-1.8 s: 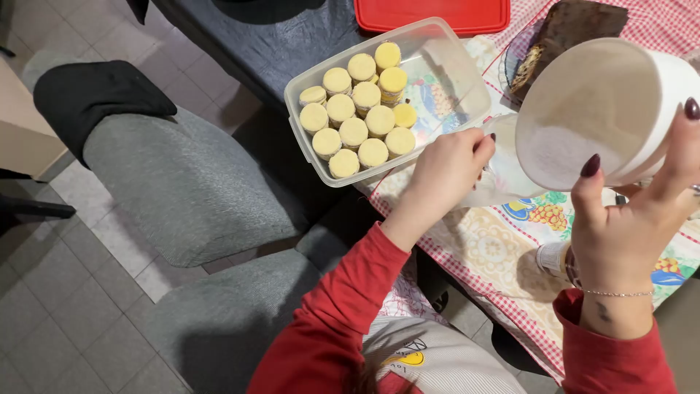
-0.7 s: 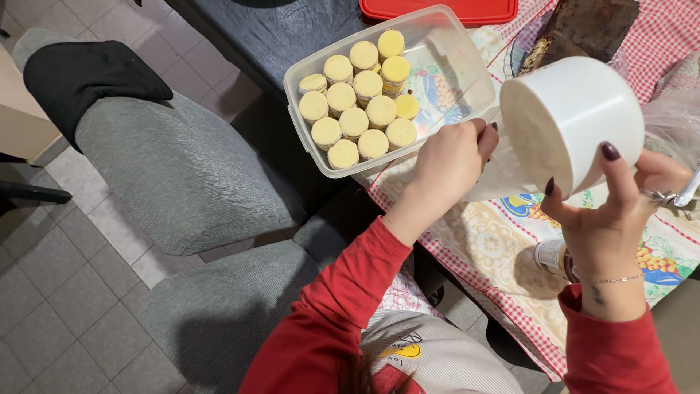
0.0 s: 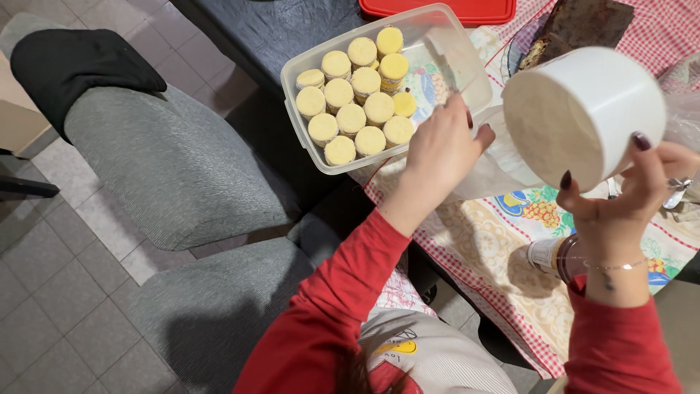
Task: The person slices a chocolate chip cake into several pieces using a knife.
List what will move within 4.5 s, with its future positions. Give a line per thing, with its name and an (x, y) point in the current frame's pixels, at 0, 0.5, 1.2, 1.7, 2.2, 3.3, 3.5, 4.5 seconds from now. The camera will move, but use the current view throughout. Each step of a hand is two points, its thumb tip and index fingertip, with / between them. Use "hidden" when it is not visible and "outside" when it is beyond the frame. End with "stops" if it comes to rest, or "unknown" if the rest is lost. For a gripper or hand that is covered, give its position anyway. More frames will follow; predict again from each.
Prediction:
white plastic tub: (584, 118) (566, 128) (554, 133) (561, 133) (565, 126) (556, 170) (598, 198) (598, 198)
small clear bag of white powder: (498, 162) (501, 168) (501, 172) (504, 169) (504, 167) (498, 150) (492, 162) (505, 200)
left hand: (484, 129)/(461, 116) (487, 162)/(477, 189) (487, 159)/(482, 183) (485, 155)/(484, 179) (484, 153)/(484, 178) (507, 213)/(503, 168) (499, 222)/(496, 217) (584, 159)/(569, 173)
right hand: (571, 168)/(638, 143) (562, 171)/(615, 153) (551, 178)/(596, 161) (559, 176)/(612, 161) (556, 177)/(606, 176) (591, 178)/(575, 180) (580, 181)/(582, 159) (564, 164)/(550, 157)

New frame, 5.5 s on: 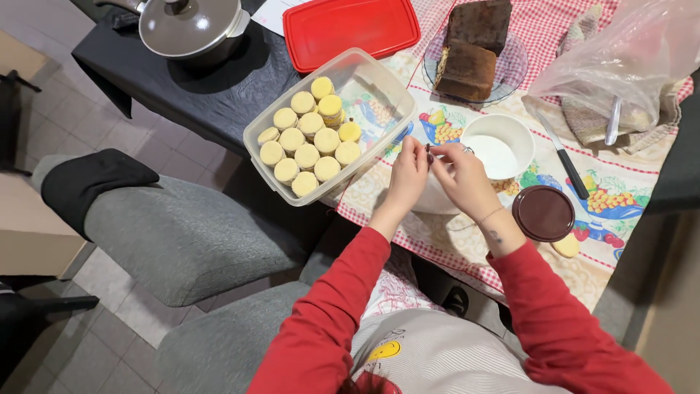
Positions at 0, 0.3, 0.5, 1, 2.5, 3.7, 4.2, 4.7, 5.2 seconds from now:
small clear bag of white powder: (433, 195) (434, 197) (437, 197) (438, 192) (410, 202) (411, 202) (409, 200) (409, 203) (410, 190)
left hand: (424, 148)/(422, 152) (435, 155)/(430, 155) (436, 157)/(433, 156) (432, 152)/(431, 154) (413, 173)/(406, 173) (409, 160)/(403, 162) (390, 177)/(389, 177) (405, 178)/(386, 152) (418, 185)/(399, 168)
right hand: (433, 161)/(432, 151) (433, 169)/(438, 154) (442, 170)/(458, 158) (441, 167)/(445, 157) (419, 171)/(417, 159) (412, 171)/(419, 154) (424, 180)/(423, 184) (418, 178)/(425, 183) (417, 176)/(406, 167)

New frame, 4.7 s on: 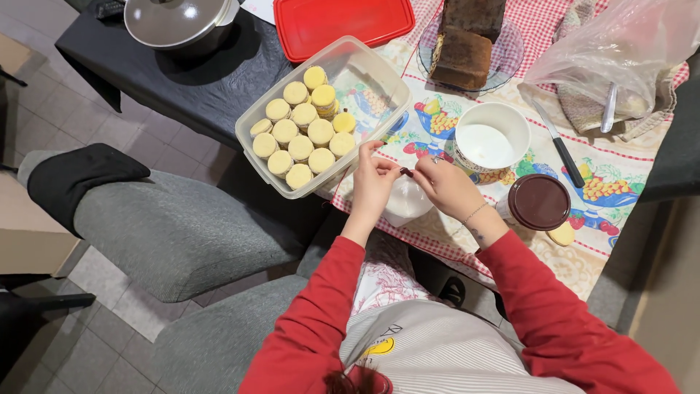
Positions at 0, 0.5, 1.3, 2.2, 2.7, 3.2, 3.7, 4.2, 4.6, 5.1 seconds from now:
left hand: (400, 172)/(381, 146) (413, 179)/(394, 162) (398, 170)/(399, 174) (419, 195)/(399, 162) (409, 193)/(397, 169) (407, 190)/(400, 180) (402, 190)/(398, 179) (400, 191)/(399, 180) (398, 189)/(397, 179) (399, 191)/(400, 184)
right hand: (413, 172)/(421, 177) (413, 169)/(402, 161) (423, 159)/(415, 171) (411, 151)/(420, 174) (410, 152)/(421, 176) (412, 152)/(424, 177) (410, 158)/(421, 175) stops

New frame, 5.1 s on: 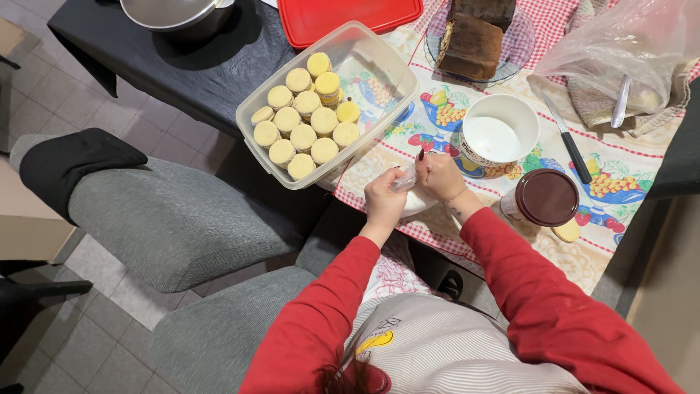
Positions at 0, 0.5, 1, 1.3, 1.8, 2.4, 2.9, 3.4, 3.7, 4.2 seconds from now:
white plastic tub: (499, 131) (499, 131) (499, 131) (512, 126) (520, 112) (518, 107) (518, 107) (516, 126) (549, 86) outside
small clear bag of white powder: (415, 193) (415, 190) (432, 178) (453, 20) (403, 2) stops
brown half loaf of cake: (470, 48) (470, 48) (470, 48) (470, 48) (470, 48) (484, 55) (478, 51) outside (346, 12) (346, 12)
dark brown half loaf of cake: (483, 11) (483, 11) (483, 11) (483, 11) (483, 11) (478, 12) (485, 18) (502, 30) stops
left hand: (405, 184)/(406, 177) (410, 188)/(405, 190) (434, 201)/(426, 169) (455, 55)/(437, 7) (446, 32)/outside (460, 91)/(488, 28) (455, 87)/(481, 21) (362, 19)/outside (416, 9)/(395, 10) (472, 81)/(473, 91)
right hand: (418, 155)/(427, 173) (428, 166)/(438, 165) (607, 170)/(600, 176) (538, 134)/(546, 158) (558, 113)/(562, 117) (498, 43)/outside (507, 50)/outside (562, 132)/(568, 137) (577, 94)/(568, 114) outside

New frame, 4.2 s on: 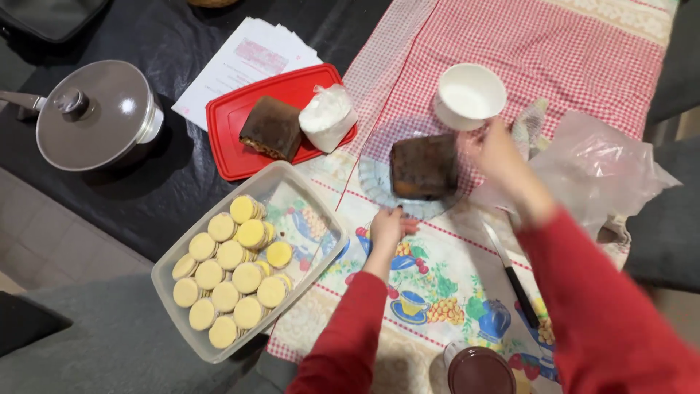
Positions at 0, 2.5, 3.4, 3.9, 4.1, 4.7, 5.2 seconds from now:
dark brown half loaf of cake: (423, 166) outside (397, 352) (391, 324) (396, 325) (395, 314) (395, 309)
clear glass plate: (412, 169) (393, 305) stops
black-handled knife: (510, 271) (515, 343) (444, 300) (451, 298) (431, 297) (425, 292) (426, 287)
single round yellow cookie: hidden (508, 379) (515, 314) stops
left hand: (399, 209)/(403, 214) outside/(448, 375) (400, 341)/(412, 325) (413, 345)/(397, 291) (415, 341)/(386, 274) (420, 335)/(379, 275) (418, 333)/(384, 271)
right hand: (453, 138)/(479, 116) (498, 386)/(516, 366) (454, 348)/(446, 338) (465, 350)/(455, 343) (448, 346)/(452, 349) (440, 340)/(449, 341) (443, 337)/(445, 330)

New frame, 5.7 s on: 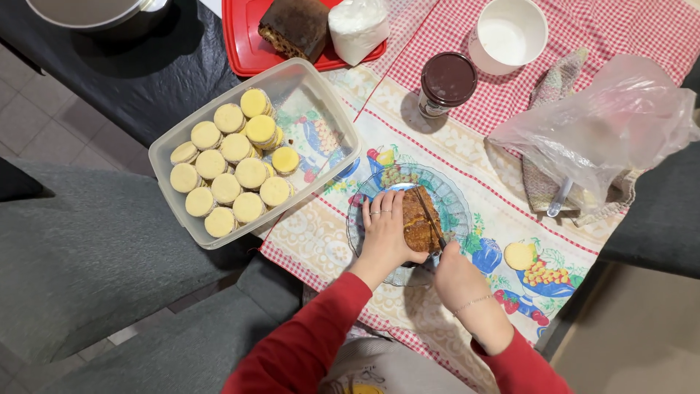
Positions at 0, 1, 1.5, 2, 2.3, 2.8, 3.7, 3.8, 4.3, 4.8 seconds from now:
black-handled knife: (433, 222) (447, 228) (422, 200) (426, 209) (425, 211) (425, 215) (439, 239) (443, 242) (442, 253) (435, 258)
right hand: (449, 264)/(449, 259) (480, 253)/(471, 245) (421, 183)/(428, 186) (440, 192)/(448, 201) (420, 199)/(428, 204) (450, 206)/(455, 213) (454, 256)/(455, 250) (461, 266)/(459, 253) (456, 295)/(455, 261) (435, 281)/(444, 252)

